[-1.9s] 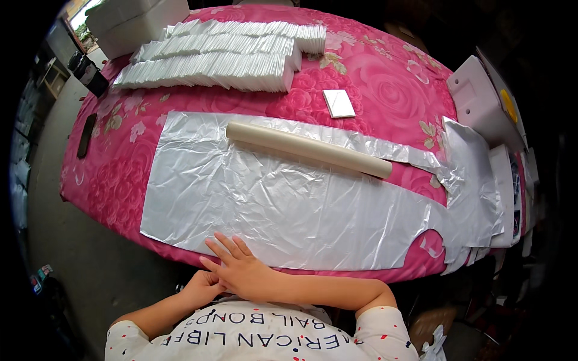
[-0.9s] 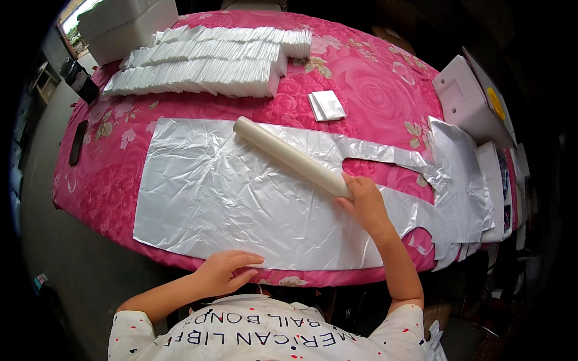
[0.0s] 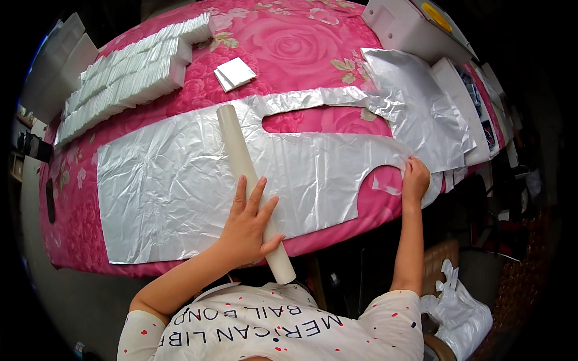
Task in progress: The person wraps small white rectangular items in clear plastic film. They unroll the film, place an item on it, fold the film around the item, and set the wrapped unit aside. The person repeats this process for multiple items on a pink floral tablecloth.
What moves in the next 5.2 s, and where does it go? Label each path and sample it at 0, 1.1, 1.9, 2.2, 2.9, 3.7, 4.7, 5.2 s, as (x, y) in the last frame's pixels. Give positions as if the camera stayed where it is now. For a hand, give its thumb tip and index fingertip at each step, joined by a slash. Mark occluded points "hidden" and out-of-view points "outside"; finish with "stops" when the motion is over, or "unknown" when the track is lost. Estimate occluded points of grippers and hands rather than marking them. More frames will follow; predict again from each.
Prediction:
cream plastic tube: (255, 194) (254, 192) (254, 192) (263, 192) (263, 194) (263, 194) (266, 193) (174, 200)
thin white plastic apron: (271, 171) (236, 185) (215, 189) (205, 189) (206, 181) (183, 179) (167, 187) (114, 210)
left hand: (280, 238)/(274, 200) (268, 214)/(272, 214) (130, 212)/(130, 210) (159, 206)/(161, 188) (253, 205)/(248, 173) (252, 205)/(247, 174) (212, 111)/(235, 120) (92, 346)/outside
right hand: (409, 164)/(411, 161) (316, 213)/(320, 184) (304, 242)/(315, 231) (273, 268)/(292, 261) (258, 135)/(260, 150) (265, 37)/(246, 31) (274, 213)/(265, 182) (166, 242)/(149, 223)

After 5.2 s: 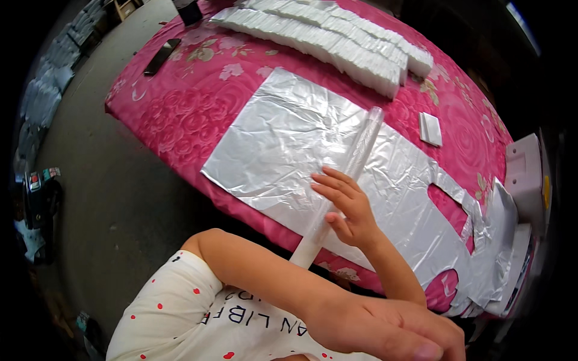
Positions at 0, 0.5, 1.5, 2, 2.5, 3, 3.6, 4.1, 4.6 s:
cream plastic tube: (343, 187) (331, 176) (243, 132) (304, 151) (319, 219) (309, 229) (277, 247) (354, 212) (355, 213)
thin white plastic apron: (294, 149) (270, 143) (245, 122) (309, 130) (343, 210) (332, 221) (408, 205) (378, 192) (374, 196)
right hand: (318, 218)/(312, 187) (334, 194)/(336, 165) (231, 125)/(233, 101) (301, 112)/(308, 102) (404, 160)/(401, 155) (380, 189)/(378, 194) (454, 186)/(451, 188) (409, 161)/(407, 164) (367, 229)/(375, 206)

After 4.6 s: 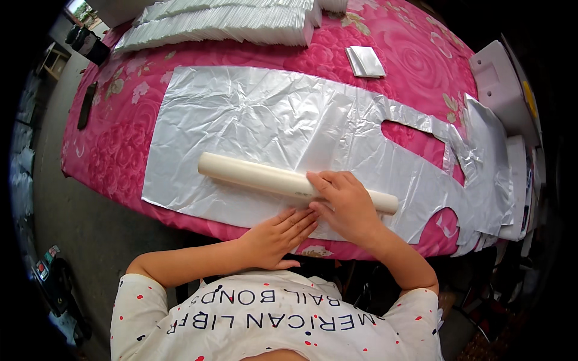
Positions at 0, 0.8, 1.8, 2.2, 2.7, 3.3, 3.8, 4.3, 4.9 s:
cream plastic tube: (298, 184) (313, 176) (328, 105) stops
thin white plastic apron: (316, 158) (313, 157) (306, 210) (315, 160) (324, 191) (300, 215) (312, 176) (317, 158) (315, 184)
left hand: (301, 264)/(313, 222) (291, 252)/(314, 233) (293, 219)/(300, 177) (309, 223)/(312, 175) (295, 205)/(303, 179) (292, 210)/(304, 186) (302, 197)/(304, 155) (312, 208)/(312, 166) (292, 204)/(311, 188)
right hand: (319, 197)/(317, 170) (341, 189)/(332, 164) (322, 202)/(319, 193) (321, 175)/(324, 183) (324, 207)/(324, 199) (325, 204)/(320, 196) (326, 174)/(327, 186) (325, 184)/(332, 161) (327, 190)/(319, 181)

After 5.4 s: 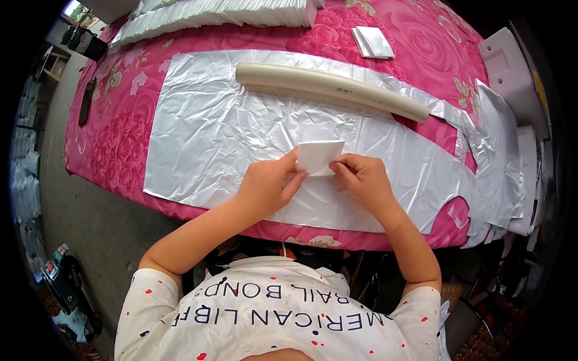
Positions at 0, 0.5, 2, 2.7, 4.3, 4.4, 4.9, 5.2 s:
cream plastic tube: (334, 87) (334, 87) (334, 87) (338, 147) (367, 174) (368, 174) (369, 179) (373, 179)
thin white plastic apron: (320, 158) (326, 160) (379, 27) (380, 35) stops
thin white plastic apron: (291, 143) (291, 143) (291, 143) (291, 143) (371, 159) (370, 159) (375, 158) (405, 172)
left hand: (300, 179)/(300, 146) (323, 174)/(316, 124) (283, 206)/(287, 166) (328, 203)/(339, 157) (365, 225)/(379, 186) (365, 226)/(380, 187) (366, 232)/(383, 195) (369, 229)/(387, 194)
right hand: (334, 167)/(333, 167) (330, 154)/(335, 165) (396, 44)/(396, 33) (360, 198)/(368, 166) (470, 208)/(477, 203) (472, 210)/(478, 206) (474, 210)/(476, 213) (458, 192)/(454, 192)

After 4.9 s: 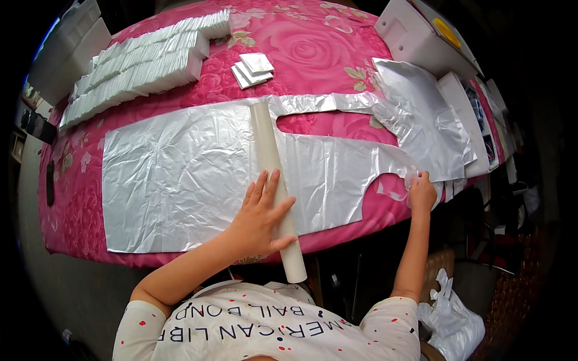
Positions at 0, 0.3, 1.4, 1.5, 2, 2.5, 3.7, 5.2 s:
thin white plastic apron: (284, 171) (287, 172) (249, 180) (255, 178) (226, 180) (203, 188) (225, 183) (215, 177)
left hand: (291, 239)/(292, 201) (291, 235)/(293, 199) (258, 211)/(267, 204) (255, 210)/(264, 205) (133, 208)/(137, 206) (179, 225)/(178, 223) (147, 199)/(144, 201) (267, 215)/(261, 179)
right hand: (416, 177)/(419, 179) (372, 168)/(371, 170) (413, 156)/(407, 154) (427, 157)/(423, 157) (308, 236)/(319, 234) (247, 275)/(258, 242) (380, 158)/(379, 159) (274, 179)/(285, 194)

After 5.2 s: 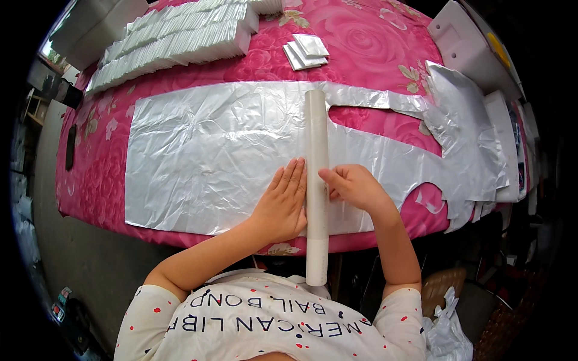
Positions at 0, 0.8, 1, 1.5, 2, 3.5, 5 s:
cream plastic tube: (317, 187) (317, 187) (317, 187) (317, 187) (318, 188) (133, 188) (225, 220)
thin white plastic apron: (257, 161) (261, 157) (255, 157) (231, 152) (219, 152) (127, 169) (230, 201)
left hand: (304, 207)/(304, 168) (302, 209)/(305, 169) (300, 208)/(302, 168) (311, 198)/(312, 169) (276, 94)/(299, 104) (132, 264)/(164, 231) (205, 269)/(215, 262)
right hand: (319, 171)/(326, 188) (474, 119)/(471, 108) (474, 78)/(470, 64) (145, 173)/(142, 152) (331, 198)/(328, 172) (119, 157)/(126, 146) (265, 136)/(271, 142)

